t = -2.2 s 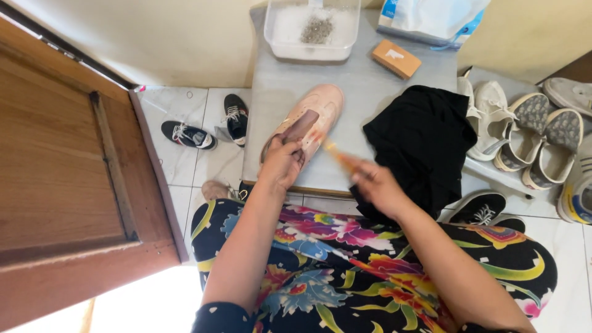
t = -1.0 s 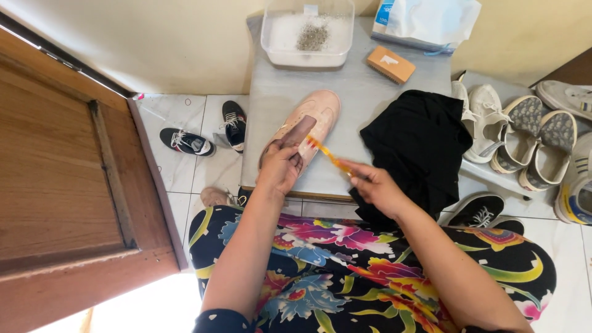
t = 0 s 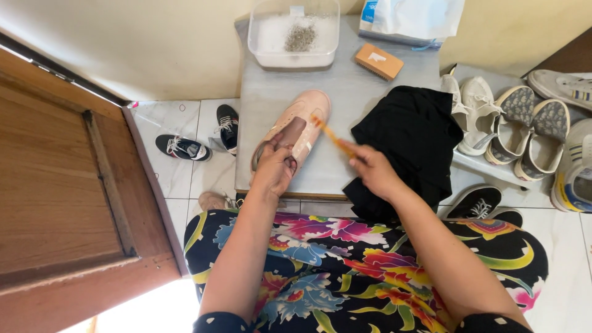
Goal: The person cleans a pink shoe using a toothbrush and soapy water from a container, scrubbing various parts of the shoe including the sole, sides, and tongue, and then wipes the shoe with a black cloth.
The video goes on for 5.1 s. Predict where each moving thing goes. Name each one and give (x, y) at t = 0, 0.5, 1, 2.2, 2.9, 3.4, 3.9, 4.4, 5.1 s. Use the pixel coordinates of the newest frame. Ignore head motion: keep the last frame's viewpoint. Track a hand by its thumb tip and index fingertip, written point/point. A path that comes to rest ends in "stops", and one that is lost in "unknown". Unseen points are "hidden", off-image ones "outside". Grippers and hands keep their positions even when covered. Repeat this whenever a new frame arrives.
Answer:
pink sneaker: (295, 130) (295, 129) (296, 129) (297, 129) (296, 129) (298, 128) (297, 129) (297, 131) (313, 140)
orange toothbrush: (337, 140) (330, 152) (336, 146) (334, 152) (334, 150) (331, 151) (343, 120) (306, 148) (331, 141)
left hand: (293, 153)/(282, 134) (292, 153)/(281, 133) (292, 153)/(282, 133) (291, 153)/(281, 134) (292, 153)/(282, 135) (293, 151)/(284, 134) (260, 134)/(282, 136) (278, 142)/(281, 139) (295, 148)/(301, 144)
right hand: (351, 161)/(342, 142) (348, 170)/(336, 154) (356, 167)/(345, 151) (353, 167)/(338, 153) (346, 168)/(338, 162) (348, 173)/(337, 157) (359, 145)/(351, 122) (329, 167)/(317, 160) (350, 163)/(337, 145)

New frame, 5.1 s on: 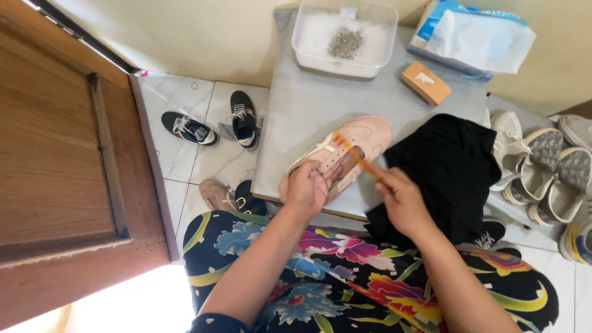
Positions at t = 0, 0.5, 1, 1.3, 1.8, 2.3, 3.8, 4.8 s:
orange toothbrush: (361, 160) (363, 163) (341, 181) (340, 180) (364, 164) (351, 175) (371, 163) (366, 170)
left hand: (321, 160)/(326, 156) (321, 164)/(327, 158) (309, 150)/(330, 146) (312, 153)/(325, 146) (313, 154)/(328, 149) (311, 154)/(327, 149) (317, 153)/(330, 147) (337, 168)/(336, 147)
right hand: (377, 187)/(367, 166) (381, 199)/(376, 194) (362, 211)/(349, 195) (361, 211)/(346, 192) (381, 193)/(370, 181) (368, 204)/(355, 189) (384, 193)/(376, 173) (373, 199)/(366, 188)

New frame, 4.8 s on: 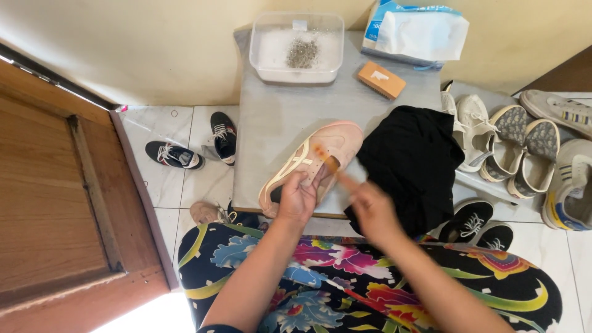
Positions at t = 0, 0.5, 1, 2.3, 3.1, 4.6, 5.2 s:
orange toothbrush: (335, 168) (345, 162) (336, 170) (344, 158) (340, 168) (331, 172) (331, 168)
left hand: (310, 171)/(308, 152) (309, 175)/(306, 157) (311, 177)/(309, 161) (305, 173)/(305, 154) (289, 157)/(310, 154) (277, 159)/(312, 151) (275, 160)/(311, 150)
right hand: (346, 195)/(337, 185) (363, 191)/(358, 190) (351, 197)/(348, 199) (358, 192)/(353, 188) (358, 205)/(349, 180) (345, 192)/(330, 176) (344, 192)/(334, 170)

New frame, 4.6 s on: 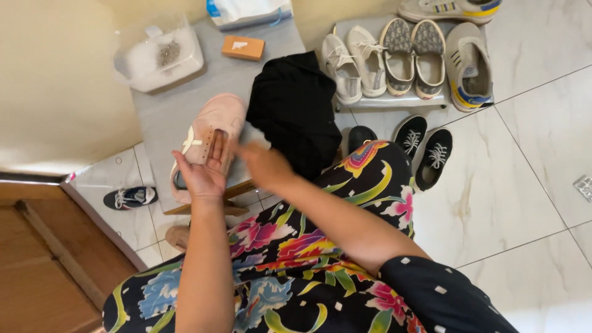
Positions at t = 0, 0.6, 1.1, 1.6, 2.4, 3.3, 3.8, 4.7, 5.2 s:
pink sneaker: (209, 143) (207, 145) (212, 145) (212, 146) (212, 147) (214, 133) (212, 132) (208, 131) (194, 127)
orange toothbrush: (228, 144) (230, 141) (217, 162) (231, 136) (227, 135) (226, 112) (214, 145) (225, 119) (220, 108)
left hand: (173, 154)/(208, 134) (174, 155)/(208, 134) (174, 156)/(213, 135) (176, 158)/(214, 135) (176, 153)/(204, 142) (188, 135)/(208, 123) (180, 136)/(208, 120) (176, 140)/(205, 120) (163, 141)/(190, 116)
right hand: (248, 157)/(232, 148) (252, 158)/(234, 142) (248, 176)/(223, 165) (258, 151)/(238, 139) (254, 140)/(234, 135) (249, 125)/(231, 116) (242, 158)/(223, 150) (251, 134)/(238, 131) (243, 126)/(226, 115)

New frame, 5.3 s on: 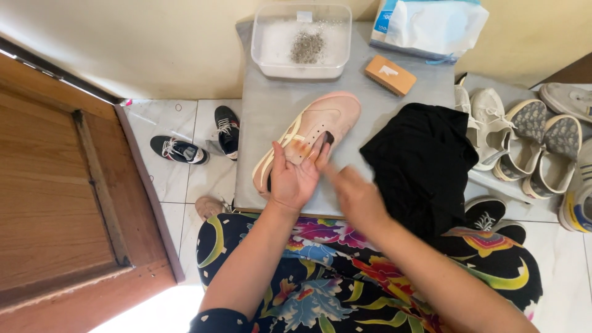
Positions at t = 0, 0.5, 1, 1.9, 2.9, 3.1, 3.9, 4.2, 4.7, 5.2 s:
pink sneaker: (309, 137) (307, 135) (307, 138) (298, 149) (290, 159) (290, 159) (295, 155) (296, 156) (301, 158) (286, 148)
orange toothbrush: (316, 160) (323, 160) (348, 129) (313, 160) (290, 182) (322, 160) (338, 156) (340, 162) (341, 159) (361, 145)
left hand: (272, 140)/(306, 125) (272, 141)/(305, 124) (271, 140)/(306, 123) (265, 149)/(298, 135) (243, 157)/(286, 145) (241, 158)/(289, 145) (245, 159)/(294, 142) (245, 160)/(295, 141) (253, 158)/(303, 141) (250, 159)/(275, 145)
right hand: (340, 186)/(323, 171) (344, 183)/(329, 173) (363, 157)/(352, 135) (339, 184)/(332, 184) (317, 207)/(308, 207) (337, 178)/(334, 178) (354, 178)/(348, 175) (352, 184)/(345, 175) (355, 183)/(347, 178) (370, 166)/(370, 137)

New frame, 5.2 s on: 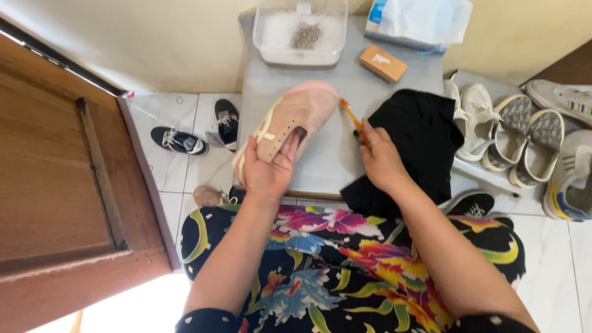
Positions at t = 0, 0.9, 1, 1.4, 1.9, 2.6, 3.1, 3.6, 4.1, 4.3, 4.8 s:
pink sneaker: (286, 127) (302, 150) (313, 151) (331, 187) (327, 184) (320, 122) (331, 162) (289, 114) (263, 153) stops
orange toothbrush: (356, 123) (336, 111) stops
black cloth: (413, 148) (422, 158) (450, 156) (420, 161) (415, 162) (432, 176) (409, 173) (404, 175) (401, 180) (405, 179) (410, 176)
left hand: (251, 136)/(275, 125) (259, 152)/(305, 131) (276, 156)/(308, 132) (349, 171)/(381, 162) (331, 162)/(392, 171) (255, 135)/(309, 108) (316, 163)/(372, 157) (233, 127)/(275, 104) (310, 220)/(310, 228) (281, 213)/(277, 213) (336, 256)/(332, 258)
right hand: (365, 148)/(365, 120) (475, 140)/(486, 127) (494, 152)/(496, 140) (375, 174)/(396, 135) (355, 211)/(363, 208) (539, 168)/(484, 160) (381, 197)/(370, 191) (447, 153)/(431, 156) (396, 135)/(403, 124) (402, 139)/(400, 132) (389, 127)/(385, 120)

